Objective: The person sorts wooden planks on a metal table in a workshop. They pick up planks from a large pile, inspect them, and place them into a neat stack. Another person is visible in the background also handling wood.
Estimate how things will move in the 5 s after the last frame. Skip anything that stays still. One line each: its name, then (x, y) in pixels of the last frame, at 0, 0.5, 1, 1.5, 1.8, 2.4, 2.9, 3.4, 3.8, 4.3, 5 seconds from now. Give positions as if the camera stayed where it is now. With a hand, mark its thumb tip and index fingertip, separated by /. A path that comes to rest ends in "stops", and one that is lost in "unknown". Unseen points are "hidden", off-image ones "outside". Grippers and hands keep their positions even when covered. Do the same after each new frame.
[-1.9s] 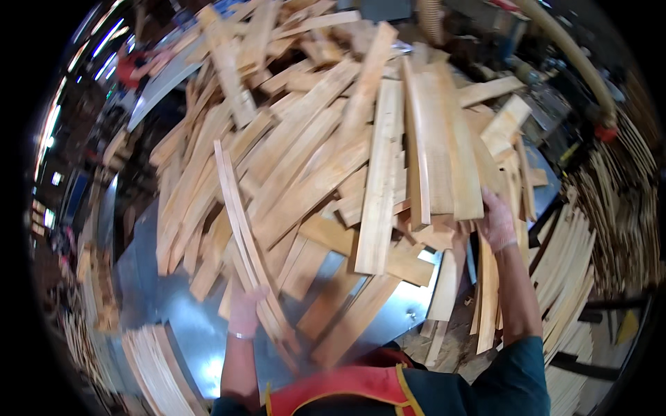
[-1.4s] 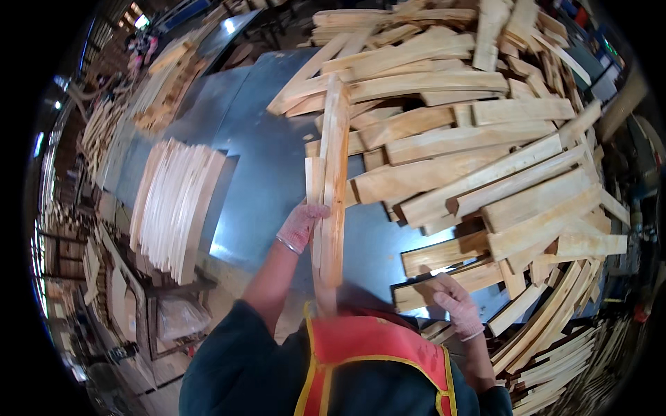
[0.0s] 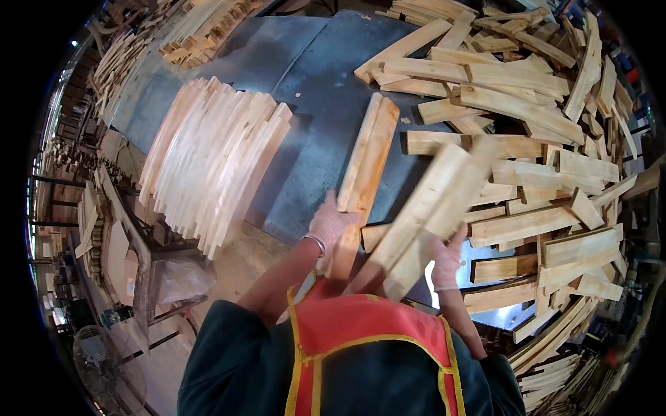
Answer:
small bunch of wooden planks: (362, 177) (326, 175) (292, 174) (225, 162) (210, 164) hidden hidden hidden hidden hidden hidden
knotty wooden plank: (410, 218) (345, 209) (301, 198) (301, 198) (301, 198) (301, 198) (290, 190) (307, 186) hidden hidden hidden
yellowish wooden plank: (442, 218) (368, 201) (343, 197) (286, 168) (270, 175) hidden hidden hidden hidden hidden hidden
pale wooden plank: hidden hidden hidden hidden hidden (530, 240) (513, 233) (312, 199) hidden hidden hidden
long tan wooden plank: hidden (435, 228) (435, 228) (435, 228) (435, 228) (435, 228) (435, 228) (435, 228) (435, 228) (452, 221) (316, 200)
yellowish wooden plank: hidden hidden hidden hidden hidden hidden hidden (572, 275) (572, 275) (562, 272) (427, 233)
left hand: (362, 221)/(340, 202) (323, 227)/(313, 198) (289, 212)/(291, 183) (216, 171)/(234, 167) (206, 180)/(203, 169) (263, 222)/(252, 190) (284, 206)/(284, 190) (309, 207)/(304, 189) (278, 206)/(270, 173) (396, 243)/(406, 210) (302, 227)/(314, 224)
right hand: (433, 236)/(458, 221) (345, 221)/(380, 198) (334, 207)/(351, 182) (268, 218)/(268, 204) (257, 211)/(268, 197) (478, 232)/(498, 233) (512, 227)/(511, 226) (286, 246)/(304, 228) (497, 260)/(510, 257) (554, 271)/(557, 274) (408, 253)/(427, 237)

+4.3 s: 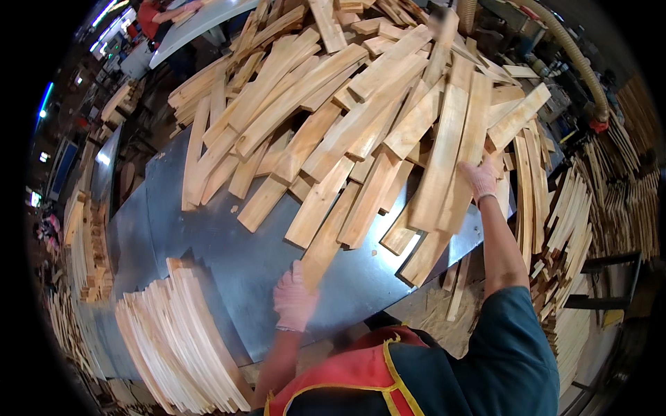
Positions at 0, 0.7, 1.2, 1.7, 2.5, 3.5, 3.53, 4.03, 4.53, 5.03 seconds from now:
long tan wooden plank: (329, 237) (229, 324) (205, 332) hidden hidden hidden hidden hidden hidden hidden
yellowish wooden plank: (467, 153) (303, 277) (214, 331) hidden hidden hidden hidden hidden hidden hidden
light wooden plank: hidden hidden (394, 192) (419, 187) (272, 311) hidden hidden hidden hidden hidden
long tan wooden plank: hidden hidden hidden (375, 195) (375, 195) (375, 195) (375, 195) (372, 222) (241, 315) (228, 323)
pale wooden plank: hidden hidden hidden hidden hidden (476, 102) (475, 102) (459, 132) (291, 278) (242, 316)
left hand: (316, 291)/(296, 264) (244, 346)/(253, 335) (244, 355)/(222, 346) (314, 314)/(296, 288) (297, 331)/(289, 315) (330, 283)/(312, 254) (340, 274)/(322, 244) (361, 275)/(353, 268) (281, 372)/(279, 378) (276, 360)/(247, 348)
right hand: (461, 160)/(470, 156) (319, 295)/(323, 269) (244, 347)/(240, 330) (432, 167)/(437, 165) (288, 294)/(291, 280) (485, 139)/(503, 125) (484, 140)/(502, 125) (468, 163)/(470, 138) (299, 305)/(298, 297) (314, 287)/(310, 272)

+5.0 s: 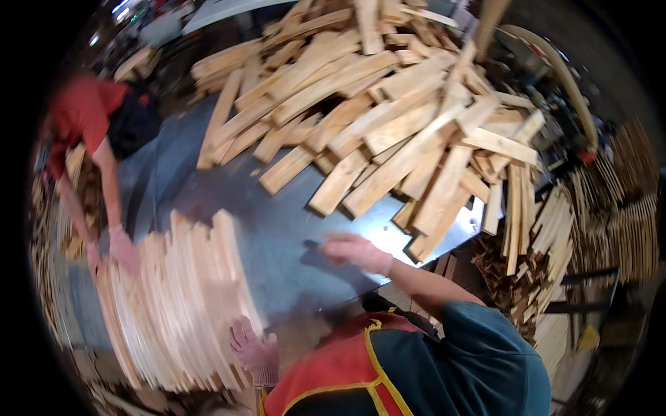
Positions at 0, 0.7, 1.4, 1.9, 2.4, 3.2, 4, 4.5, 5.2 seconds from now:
long pale wooden plank: (402, 162) (422, 171) (253, 273) (239, 294) hidden hidden hidden hidden hidden
pale wooden plank: (497, 146) (505, 147) (279, 276) (252, 292) hidden hidden hidden hidden hidden
long tan wooden plank: hidden (371, 203) (371, 203) (371, 203) (392, 172) (235, 299) hidden hidden hidden
light wooden plank: hidden hidden (449, 177) (449, 177) (429, 187) (264, 266) hidden hidden hidden
light wooden plank: hidden hidden hidden hidden hidden hidden (340, 195) (339, 221) (267, 289)
yellowish wooden plank: hidden hidden hidden hidden hidden hidden (450, 113) (416, 158) (280, 257)
left hand: (272, 334)/(243, 318) (383, 242)/(373, 235) (294, 344)/(280, 339) (319, 313)/(295, 290) (346, 275)/(321, 245) (300, 341)/(274, 329) (354, 268)/(329, 240) (341, 308)/(335, 286) (312, 345)/(284, 320)
right hand: (332, 251)/(326, 240) (483, 149)/(481, 150) (301, 314)/(300, 297) (382, 180)/(385, 166) (435, 174)/(435, 167) (297, 242)/(300, 225) (434, 121)/(436, 129) (415, 189)/(412, 175) (287, 280)/(278, 279)

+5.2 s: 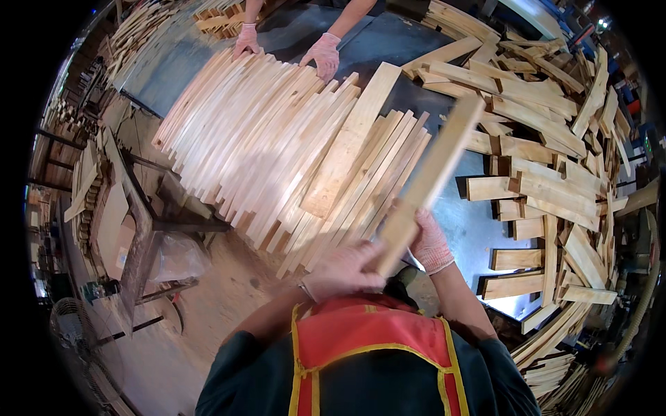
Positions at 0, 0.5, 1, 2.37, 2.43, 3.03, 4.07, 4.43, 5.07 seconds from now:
yellowish wooden plank: (429, 187) (456, 239) (487, 294) hidden hidden hidden hidden hidden hidden
wide pale wooden plank: (351, 140) (376, 122) (507, 239) hidden hidden hidden hidden hidden hidden
long wooden plank: hidden hidden hidden (522, 283) (514, 283) (388, 211) hidden hidden hidden
bundle of wooden planks: hidden hidden hidden hidden hidden (356, 187) (501, 82) (408, 198) (391, 198)
neat row of wooden planks: (281, 156) (281, 156) (281, 156) (281, 156) (281, 156) (315, 178) (322, 166) stops
left hand: (378, 272)/(373, 232) (355, 172)/(352, 140) (493, 216)/(527, 227) (462, 313)/(463, 304) (438, 319)/(438, 310) (282, 251)/(288, 249) (464, 135)/(414, 65) (354, 207)/(363, 175) (320, 224)/(335, 204)
right hand: (421, 208)/(403, 200) (460, 252)/(440, 250) (487, 334)/(471, 302) (510, 315)/(506, 303) (503, 304)/(500, 289) (393, 210)/(391, 206) (518, 144)/(528, 117) (423, 221)/(434, 199) (407, 237)/(409, 219)

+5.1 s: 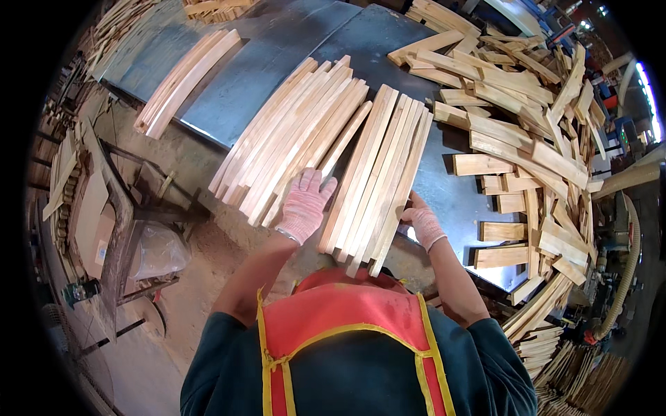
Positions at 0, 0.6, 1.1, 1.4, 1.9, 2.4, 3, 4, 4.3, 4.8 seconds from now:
bundle of wooden planks: (377, 179) (352, 174) (352, 174) hidden hidden hidden hidden hidden hidden hidden
flat tan wooden plank: (331, 156) (293, 151) (307, 105) (306, 110) (312, 120) (386, 113) (508, 176) (492, 159) stops
reddish wooden plank: hidden hidden (374, 162) (368, 142) (270, 134) (278, 140) hidden hidden hidden hidden
neat row of wooden planks: (286, 140) (286, 140) (286, 140) (286, 140) (286, 140) (286, 140) (337, 140) (324, 146) (316, 139) (295, 144)
left hand: (316, 199)/(330, 179) (251, 146)/(257, 139) (368, 156)/(359, 134) (389, 165)/(366, 144) (281, 86)/(265, 80) (272, 190)/(248, 167) (379, 229)/(386, 186) (341, 193)/(338, 164) (355, 195)/(351, 168) (295, 178)/(267, 144)
right hand: (400, 210)/(400, 194) (409, 179)/(410, 167) (409, 112)/(411, 110) (411, 131)/(404, 110) (334, 171)/(341, 134) (419, 168)/(387, 161) (468, 256)/(480, 241) (494, 246)/(506, 228) (399, 197)/(401, 177) (358, 180)/(366, 176)

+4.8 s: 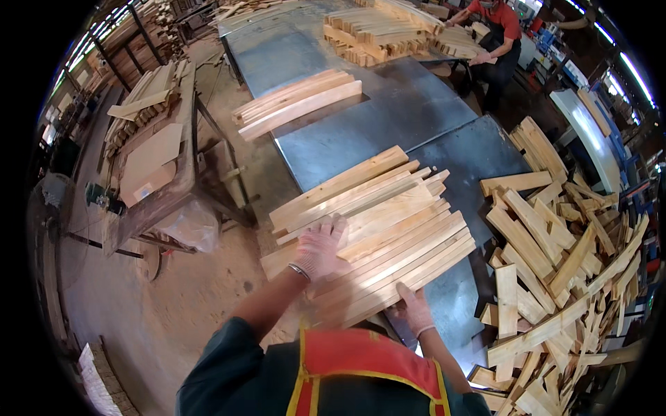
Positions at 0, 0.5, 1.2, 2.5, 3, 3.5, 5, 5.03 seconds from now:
neat row of wooden planks: (364, 234) (351, 192) (341, 134) (337, 143) stops
light wooden plank: hidden hidden (525, 286) (405, 234) (375, 180) (352, 172) hidden hidden
knotty wooden plank: hidden hidden (488, 326) (439, 258) (378, 190) (359, 179) hidden hidden
long orange-tinted plank: hidden hidden hidden hidden (561, 350) (565, 259) (535, 326) (535, 326)
left hand: (348, 263)/(340, 220) (320, 220)/(313, 190) (323, 179)/(335, 155) (353, 249)/(367, 251) (323, 209)/(329, 187) (369, 232)/(378, 205) (272, 136)/(272, 123) (272, 138)/(271, 124)
right hand: (398, 290)/(406, 286) (369, 242)/(371, 244) (419, 269)/(421, 271) (405, 280)/(402, 268) (474, 268)/(477, 266) (549, 277)/(553, 279) (444, 307)/(458, 307) (459, 315)/(474, 315)

